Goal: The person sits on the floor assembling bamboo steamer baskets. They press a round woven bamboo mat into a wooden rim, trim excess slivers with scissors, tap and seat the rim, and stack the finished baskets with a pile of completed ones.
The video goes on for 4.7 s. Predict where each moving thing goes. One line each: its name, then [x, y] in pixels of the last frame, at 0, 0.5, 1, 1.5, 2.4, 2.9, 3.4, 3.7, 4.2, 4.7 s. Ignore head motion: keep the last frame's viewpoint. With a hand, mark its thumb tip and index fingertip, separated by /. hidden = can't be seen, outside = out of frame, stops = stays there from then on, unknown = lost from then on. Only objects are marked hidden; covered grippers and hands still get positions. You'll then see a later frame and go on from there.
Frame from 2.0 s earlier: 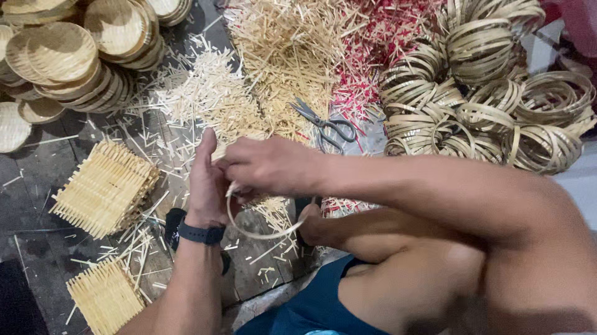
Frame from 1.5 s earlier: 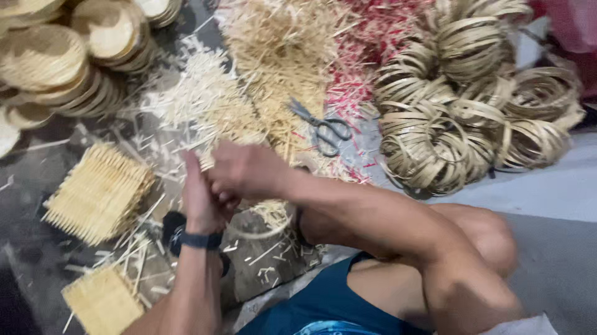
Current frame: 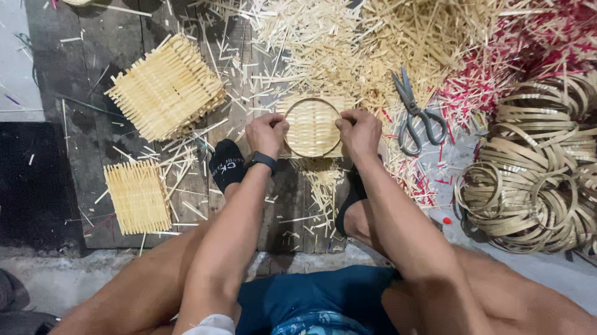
bamboo rim ring: [312, 128] [311, 127] [311, 125] [313, 128] [319, 134] [319, 137] [318, 114] [307, 132] [325, 128] [326, 127]
large metal scissors: [415, 112] [415, 112] [415, 112] [415, 112] [415, 112] [415, 112] [415, 112] [409, 113] [407, 143] [369, 131]
round wooden mold with block base: hidden hidden hidden hidden hidden hidden [316, 108] [308, 132] [327, 128] [328, 129]
left hand: [284, 124]/[281, 117] [282, 126]/[277, 122] [282, 118]/[280, 114] [287, 123]/[283, 117] [317, 103]/[318, 100] [315, 105]/[313, 108] [314, 139]/[318, 131] [315, 157]/[307, 135] [337, 152]/[341, 116] [332, 148]/[325, 116]
right hand: [340, 122]/[344, 114] [338, 116]/[342, 110] [340, 122]/[345, 116] [341, 122]/[345, 117] [316, 158]/[318, 168] [336, 124]/[342, 132] [474, 108]/[485, 110] [407, 142]/[422, 129] [395, 158]/[407, 160] [375, 146]/[394, 136]

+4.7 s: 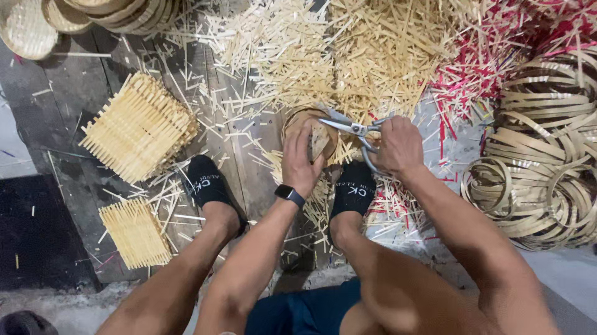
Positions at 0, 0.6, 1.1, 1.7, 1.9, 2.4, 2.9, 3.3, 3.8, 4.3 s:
bamboo rim ring: [310, 136] [309, 139] [305, 137] [304, 140] [301, 136] [303, 138] [303, 136] [306, 133] [313, 142] [320, 154]
large metal scissors: [360, 130] [369, 127] [359, 121] [350, 123] [365, 122] [361, 124] [354, 124] [354, 120] [411, 101] [408, 98]
round wooden mold with block base: [312, 137] [312, 141] [305, 137] [307, 142] [302, 139] [306, 139] [303, 136] [306, 134] [314, 143] [321, 154]
left hand: [320, 155]/[307, 125] [305, 161]/[317, 128] [323, 156]/[315, 127] [310, 163]/[319, 135] [312, 152]/[284, 122] [308, 152]/[294, 122] [323, 151]/[315, 124] [316, 156]/[322, 131] [325, 158]/[309, 127] [301, 142]/[297, 135]
right hand: [369, 146]/[388, 132] [378, 138]/[394, 127] [368, 133]/[389, 119] [367, 133]/[382, 121] [374, 133]/[393, 125] [374, 133]/[387, 122] [370, 135]/[385, 122] [365, 131]/[386, 118] [403, 122]/[426, 112] [335, 136]/[338, 134]

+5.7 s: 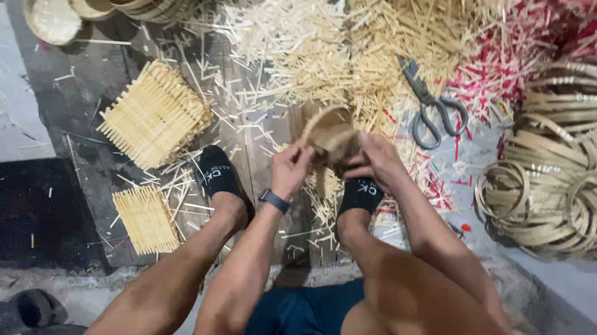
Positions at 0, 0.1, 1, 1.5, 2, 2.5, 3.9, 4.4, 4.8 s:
bamboo rim ring: [327, 136] [332, 140] outside hidden hidden hidden hidden hidden hidden
woven bamboo mat: [324, 130] [329, 136] outside hidden hidden hidden hidden hidden hidden
round wooden mold with block base: [334, 139] [343, 142] [365, 138] [325, 135] [315, 129] [315, 127] hidden hidden hidden
woven bamboo mat: [154, 114] [154, 114] [154, 114] [154, 114] [146, 102] [148, 105] [307, 134] stops
left hand: [312, 152]/[310, 149] [324, 152]/[317, 138] outside [310, 126]/[307, 122] [181, 127]/[148, 95] [135, 122]/[118, 126] [282, 145]/[276, 134] [290, 152]/[277, 146] [309, 170]/[309, 170]
right hand: [356, 141]/[354, 141] [345, 146]/[352, 139] [377, 146]/[369, 132] [355, 127]/[341, 117] [347, 141]/[343, 138] [352, 141]/[346, 140] [340, 136]/[345, 133] [342, 139]/[349, 138] [340, 141]/[348, 140]

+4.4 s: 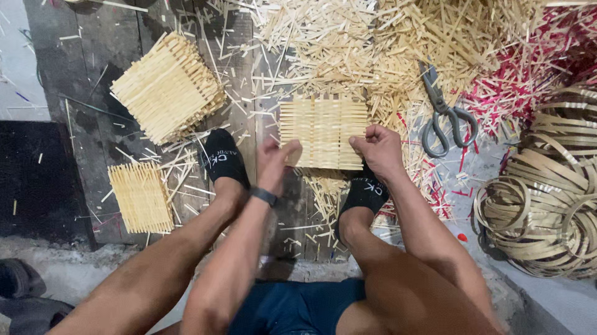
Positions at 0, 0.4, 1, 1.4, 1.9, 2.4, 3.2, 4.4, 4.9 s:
woven bamboo mat: [323, 134] [322, 135] [320, 159] [325, 144] stops
bamboo rim ring: hidden hidden hidden outside [424, 211] [405, 213] [364, 133] [325, 129] [324, 129]
left hand: [297, 147]/[284, 140] [314, 167]/[314, 167] [290, 175]/[292, 177] [314, 187]/[314, 189] [392, 205]/[406, 186] [360, 158]/[360, 163] [294, 85]/[320, 100] [295, 121]/[291, 115] [294, 125]/[290, 120]
right hand: [351, 140]/[359, 140] [349, 142]/[357, 142] [395, 155]/[404, 147] outside [433, 227]/[442, 209] [410, 171]/[423, 162] [428, 117]/[402, 117] [355, 124]/[361, 115] [354, 124]/[360, 116]

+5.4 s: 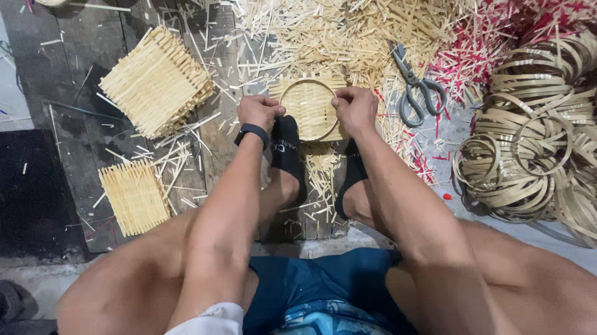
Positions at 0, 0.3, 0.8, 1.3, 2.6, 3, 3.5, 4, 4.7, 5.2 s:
large metal scissors: [414, 84] [414, 84] [414, 84] [414, 84] [414, 84] [409, 84] [396, 118] [361, 102] [357, 100] [352, 98]
round wooden mold with block base: hidden hidden hidden hidden [320, 86] [310, 105] [315, 106] [313, 110] [317, 119] [311, 112]
bamboo rim ring: [308, 110] [311, 108] [313, 112] [315, 114] [320, 91] [310, 104] [316, 103] [312, 106] [315, 114] [311, 107]
left hand: [281, 109]/[274, 105] [283, 108]/[277, 104] [309, 81]/[307, 77] [313, 82]/[313, 80] [316, 99]/[316, 93] [317, 119]/[300, 100] [324, 126]/[328, 86] [318, 129]/[312, 95] [311, 134]/[323, 101] [322, 128]/[313, 89]
right hand: [335, 100]/[338, 95] [337, 100]/[341, 94] [326, 123]/[326, 142] [308, 140]/[308, 151] [475, 61]/[489, 58] [411, 114]/[428, 94] [390, 138]/[403, 128] [376, 115]/[383, 106] [366, 114]/[383, 101] [364, 113]/[377, 102]

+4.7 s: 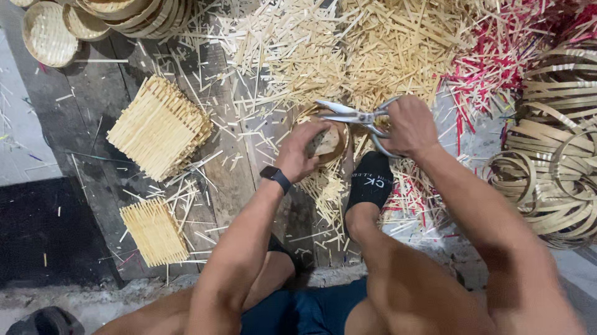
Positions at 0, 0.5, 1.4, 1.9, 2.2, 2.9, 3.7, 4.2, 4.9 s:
large metal scissors: [366, 118] [360, 116] [368, 119] [368, 119] [361, 120] [418, 85] stops
round wooden mold with block base: [324, 140] [316, 134] [314, 136] [310, 135] [315, 138] [325, 147] [321, 127] [325, 133] [330, 137]
bamboo rim ring: [319, 139] [313, 132] [311, 136] [308, 135] [312, 136] [324, 140] [319, 127] [316, 126] hidden
left hand: [317, 159]/[326, 125] [328, 152]/[314, 115] [311, 156]/[311, 121] [326, 151]/[291, 120] [320, 155]/[310, 121] [315, 118]/[314, 112] [304, 143]/[308, 141] [309, 114]/[308, 112] [285, 69]/[287, 86]
right hand: [379, 130]/[396, 114] [376, 128]/[390, 114] [379, 131]/[396, 116] [381, 128]/[392, 114] [374, 128]/[391, 117] [353, 134]/[357, 125] [348, 136]/[344, 140] [332, 134]/[332, 129] [351, 143]/[336, 126]

